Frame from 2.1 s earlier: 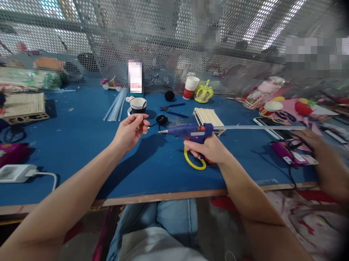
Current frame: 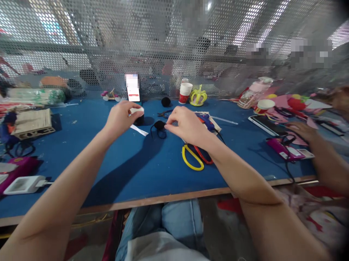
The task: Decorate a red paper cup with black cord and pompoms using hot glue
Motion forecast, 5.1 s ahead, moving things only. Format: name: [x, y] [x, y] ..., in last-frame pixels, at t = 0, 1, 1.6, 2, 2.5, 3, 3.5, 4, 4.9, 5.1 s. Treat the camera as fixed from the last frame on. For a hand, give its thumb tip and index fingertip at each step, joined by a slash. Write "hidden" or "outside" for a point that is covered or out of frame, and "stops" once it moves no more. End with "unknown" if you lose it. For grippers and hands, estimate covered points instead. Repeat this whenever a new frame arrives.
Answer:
black-wrapped paper cup: [137, 115] [158, 141] [158, 141] [158, 141] [158, 141] [158, 141] [161, 141] [166, 145] [160, 139] [160, 140]
short black cord piece: hidden [173, 114] [160, 123] [158, 127] [159, 130] [158, 130] [158, 131] [162, 136] [161, 136] [159, 138]
left hand: [143, 114]/[143, 111] [151, 128]/[149, 127] [155, 126]/[152, 128] [153, 128]/[152, 130] [154, 131]/[152, 133] [154, 137]/[152, 134] [157, 149]/[160, 138] [167, 156]/[160, 145] [165, 149]/[158, 127] [167, 151]/[156, 127]
right hand: [166, 125]/[168, 128] [178, 121]/[180, 124] [167, 127]/[167, 128] [164, 129]/[164, 130] [165, 132]/[165, 133] [166, 133]/[166, 134] [167, 133]/[167, 133] [169, 136]/[167, 133] [163, 148]/[164, 144] [164, 150]/[165, 140]

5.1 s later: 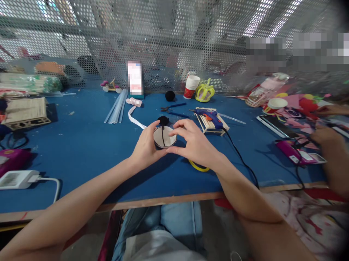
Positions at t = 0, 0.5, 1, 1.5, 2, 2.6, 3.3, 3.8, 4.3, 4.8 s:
black-wrapped paper cup: [164, 138] [171, 146] [172, 146] [173, 146] [172, 144] [173, 141] stops
short black cord piece: [163, 135] [172, 141] [171, 139] [170, 139] [170, 139] [172, 139] stops
left hand: [171, 150]/[160, 123] [174, 160]/[169, 135] [172, 157]/[167, 147] [172, 156]/[167, 150] [170, 154]/[167, 146] [170, 150]/[166, 149] stops
right hand: [168, 149]/[170, 138] [174, 139]/[172, 137] [174, 138]/[175, 138] [175, 137]/[175, 138] [177, 138]/[175, 136] [177, 135]/[175, 131] stops

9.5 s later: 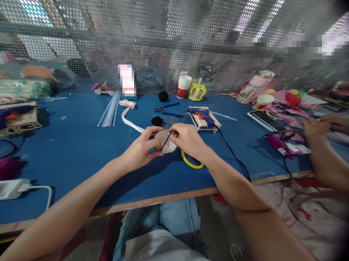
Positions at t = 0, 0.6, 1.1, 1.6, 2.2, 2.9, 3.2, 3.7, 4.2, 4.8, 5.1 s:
black-wrapped paper cup: [165, 142] [165, 143] [165, 143] [165, 144] [162, 143] [163, 146] [158, 139] [153, 136] [158, 138] [163, 144] [159, 137]
short black cord piece: [166, 140] [165, 139] [165, 140] [164, 140] [162, 139] [166, 142] [162, 132] [160, 131] [163, 133] [167, 140] [158, 131]
left hand: [163, 152]/[160, 151] [161, 152]/[159, 151] [162, 153]/[159, 152] [163, 154]/[159, 152] [164, 156]/[163, 130] [167, 162]/[164, 128] [166, 153]/[157, 128] [165, 151]/[155, 125] [167, 154]/[157, 126] [168, 160]/[163, 128] [164, 151]/[156, 123]
right hand: [171, 134]/[170, 136] [167, 135]/[169, 137] [168, 135]/[169, 138] [170, 136]/[170, 139] [169, 137]/[166, 137] [166, 137]/[166, 138] [168, 127]/[168, 129] [156, 148]/[160, 147] [170, 129]/[168, 132] [167, 135]/[169, 137] [166, 129]/[167, 128]

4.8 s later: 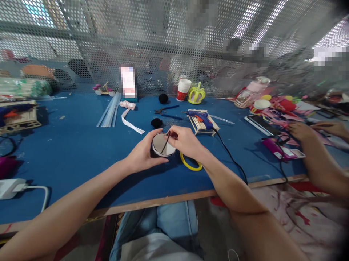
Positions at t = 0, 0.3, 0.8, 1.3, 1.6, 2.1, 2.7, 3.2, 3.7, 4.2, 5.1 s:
black-wrapped paper cup: [163, 145] [158, 138] [164, 146] [152, 135] [180, 89] [185, 94] [189, 98] stops
short black cord piece: [166, 141] [157, 133] [169, 143] [156, 131] [186, 76] [189, 85] [190, 90] stops
red paper cup: [184, 86] [184, 86] [184, 86] [184, 86] [184, 86] [184, 86] [184, 86] [183, 86] [185, 79] [165, 105] [158, 140]
left hand: [167, 161]/[163, 130] [163, 152]/[156, 124] [166, 160]/[165, 130] [162, 146]/[151, 120] [156, 139]/[147, 118] [157, 139]/[154, 126] [156, 139]/[154, 128] [155, 139]/[155, 129] [155, 139]/[155, 129] [142, 126]/[140, 117] [156, 140]/[152, 138]
right hand: [166, 137]/[169, 139] [166, 131]/[167, 129] [167, 136]/[168, 138] [158, 141]/[159, 143] [186, 84]/[187, 86] unknown

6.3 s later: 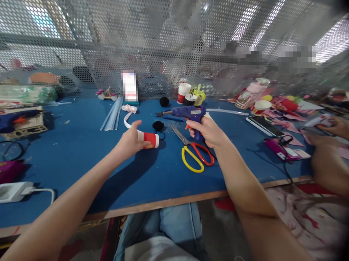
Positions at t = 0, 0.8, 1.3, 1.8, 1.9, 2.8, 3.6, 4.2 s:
blue hot glue gun: [187, 114] [181, 121] [177, 128] [180, 126] [180, 126] [182, 127] [181, 129] [184, 127]
red paper cup: [148, 141] [153, 141] [152, 139] [152, 138] stops
left hand: [150, 144]/[143, 128] [161, 141]/[157, 134] [162, 140]/[158, 133] [161, 140]/[157, 130] [161, 140]/[157, 131] [161, 142]/[154, 129] stops
right hand: [186, 122]/[189, 125] [177, 131]/[176, 136] [172, 138]/[172, 141] [174, 135]/[176, 141] [174, 136]/[176, 142] [174, 137]/[178, 141] [174, 138]/[178, 143] [178, 136]/[182, 142]

